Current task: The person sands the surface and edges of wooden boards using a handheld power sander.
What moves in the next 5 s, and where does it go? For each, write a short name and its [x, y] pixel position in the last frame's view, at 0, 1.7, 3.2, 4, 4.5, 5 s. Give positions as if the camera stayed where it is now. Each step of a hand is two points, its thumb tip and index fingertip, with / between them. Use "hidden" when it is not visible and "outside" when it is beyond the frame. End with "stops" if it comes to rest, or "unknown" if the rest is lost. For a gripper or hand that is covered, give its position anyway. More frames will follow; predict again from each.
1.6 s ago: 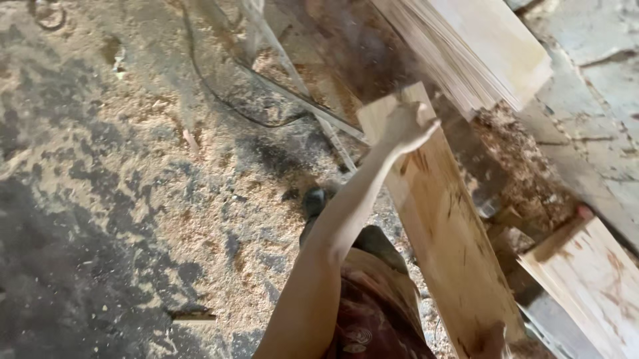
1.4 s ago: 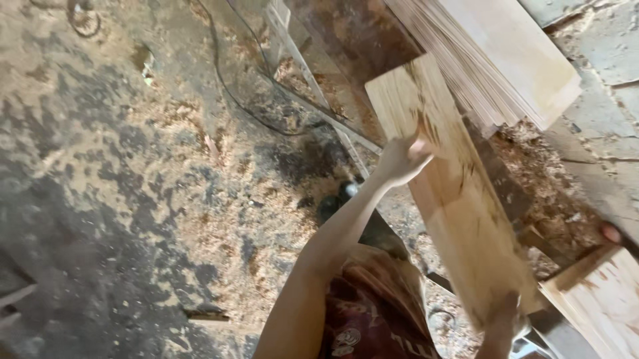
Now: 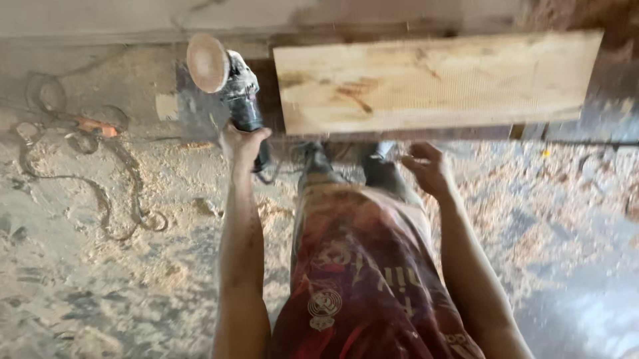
pale wooden board with brown streaks: [434, 85] [434, 85] [413, 111] [410, 131] [442, 138] [435, 147]
handheld power disc sander: [238, 95] [552, 222] [527, 242] [532, 238] [496, 207] [370, 150]
left hand: [266, 130]/[246, 116] outside [454, 105]/[455, 77] [417, 128]/[415, 92] [352, 120]/[332, 93] [377, 213]/[360, 173]
right hand: [403, 156]/[411, 143] [603, 227]/[589, 211] [534, 247]/[525, 229] [540, 244]/[529, 227] [491, 205]/[521, 192] [358, 162]/[394, 133]

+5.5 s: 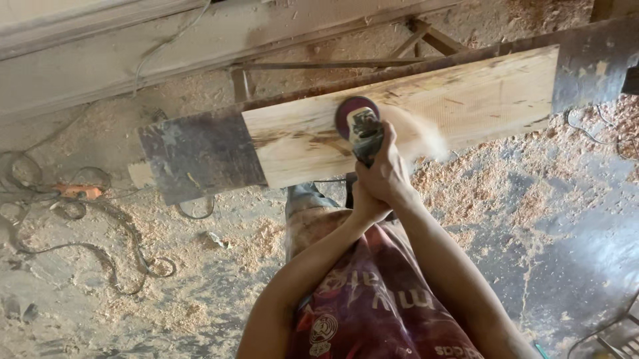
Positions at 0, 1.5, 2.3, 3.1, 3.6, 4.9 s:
handheld power disc sander: [366, 142] [263, 161] [306, 152] [456, 126] [527, 102] [340, 150]
left hand: [401, 191]/[391, 174] [314, 195]/[274, 165] [350, 198]/[317, 166] [481, 181]/[446, 141] [531, 158]/[504, 117] [380, 193]/[358, 164]
right hand: [361, 162]/[388, 119] [264, 173]/[273, 130] [306, 168]/[321, 129] [448, 138]/[479, 107] [517, 113]/[549, 91] [339, 165]/[356, 124]

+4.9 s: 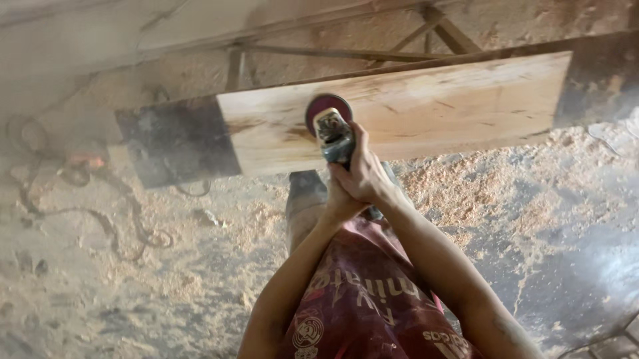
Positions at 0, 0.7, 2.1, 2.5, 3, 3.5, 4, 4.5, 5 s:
handheld power disc sander: [337, 147] [538, 126] [571, 114] [604, 110] [493, 127] [310, 142] [292, 147] [377, 142] [317, 129]
left hand: [377, 193]/[356, 161] [546, 183]/[524, 138] [580, 173]/[563, 133] [597, 167]/[584, 133] [505, 183]/[480, 142] [352, 187]/[322, 152] [339, 190]/[315, 154] [401, 203]/[374, 157] [349, 184]/[333, 142]
right hand: [335, 163]/[355, 120] [527, 136]/[565, 112] [573, 128]/[603, 103] [595, 122]/[636, 104] [482, 142]/[522, 113] [304, 160]/[319, 120] [287, 164]/[298, 126] [368, 159]/[395, 131] [311, 145]/[330, 118]

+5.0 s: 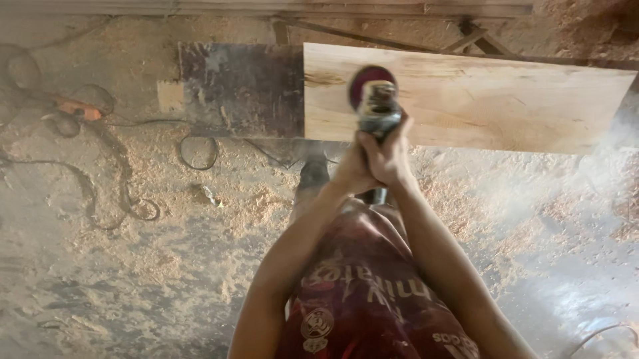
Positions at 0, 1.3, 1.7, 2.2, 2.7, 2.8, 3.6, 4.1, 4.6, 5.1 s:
handheld power disc sander: [377, 120] [526, 146] [421, 128] [322, 141] [431, 155] [438, 158] [340, 144] [397, 162] [452, 161] [361, 149]
left hand: [396, 178]/[386, 136] [506, 203]/[499, 153] [434, 190]/[418, 146] [367, 191]/[344, 154] [445, 212]/[426, 166] [454, 214]/[437, 170] [371, 195]/[356, 161] [410, 215]/[391, 170] [440, 215]/[429, 168] [387, 194]/[374, 162]
right hand: [370, 133]/[394, 112] [513, 155]/[539, 147] [411, 143]/[441, 120] [323, 158]/[340, 120] [419, 170]/[449, 141] [428, 172]/[459, 144] [337, 164]/[361, 127] [389, 177]/[418, 149] [440, 171]/[471, 158] [357, 168]/[384, 134]

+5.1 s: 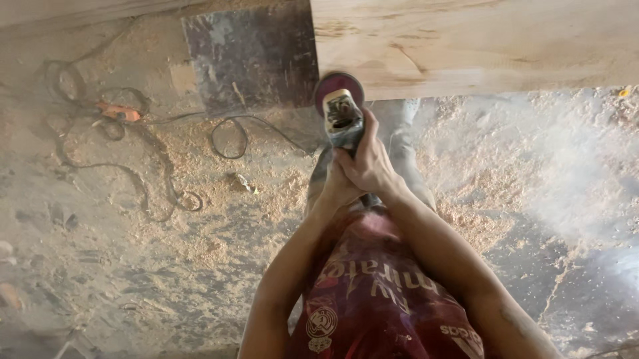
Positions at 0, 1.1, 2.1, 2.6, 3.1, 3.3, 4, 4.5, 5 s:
handheld power disc sander: [344, 128] [433, 142] [396, 113] [415, 122] [476, 123] [452, 112] [420, 107] [484, 117] [402, 111]
left hand: [379, 173]/[363, 141] [443, 193]/[438, 166] [421, 163]/[406, 123] [441, 183]/[421, 134] [464, 188]/[449, 133] [448, 178]/[433, 122] [443, 171]/[417, 119] [465, 182]/[449, 123] [439, 167]/[422, 128]
right hand: [343, 149]/[366, 108] [429, 159]/[465, 128] [394, 126]/[413, 104] [411, 133]/[432, 117] [477, 129]/[482, 119] [448, 120]/[457, 108] [416, 119]/[431, 103] [479, 122]/[486, 115] [406, 123]/[419, 99]

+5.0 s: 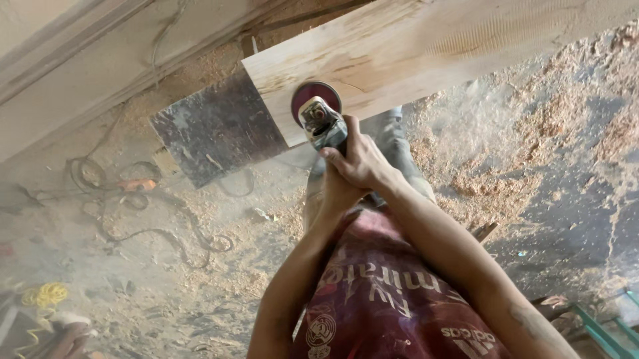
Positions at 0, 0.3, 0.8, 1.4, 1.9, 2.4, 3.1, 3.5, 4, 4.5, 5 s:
handheld power disc sander: [327, 134] [383, 120] [404, 111] [372, 131] [482, 112] [557, 96] [601, 84] [443, 107] [418, 108] [513, 103] [588, 90]
left hand: [383, 176]/[357, 142] [422, 175]/[392, 132] [425, 166]/[411, 126] [412, 179]/[387, 145] [508, 169]/[484, 125] [568, 160]/[538, 111] [582, 154]/[558, 99] [473, 160]/[447, 123] [457, 166]/[429, 126] [538, 167]/[515, 118] [583, 164]/[567, 106]
right hand: [327, 149]/[344, 116] [378, 135]/[397, 110] [394, 121]/[415, 103] [371, 145]/[387, 117] [478, 124]/[491, 104] [565, 101]/[567, 90] [609, 85]/[601, 80] [440, 120]/[456, 101] [414, 123]/[435, 98] [514, 116]/[528, 96] [591, 97]/[592, 92]

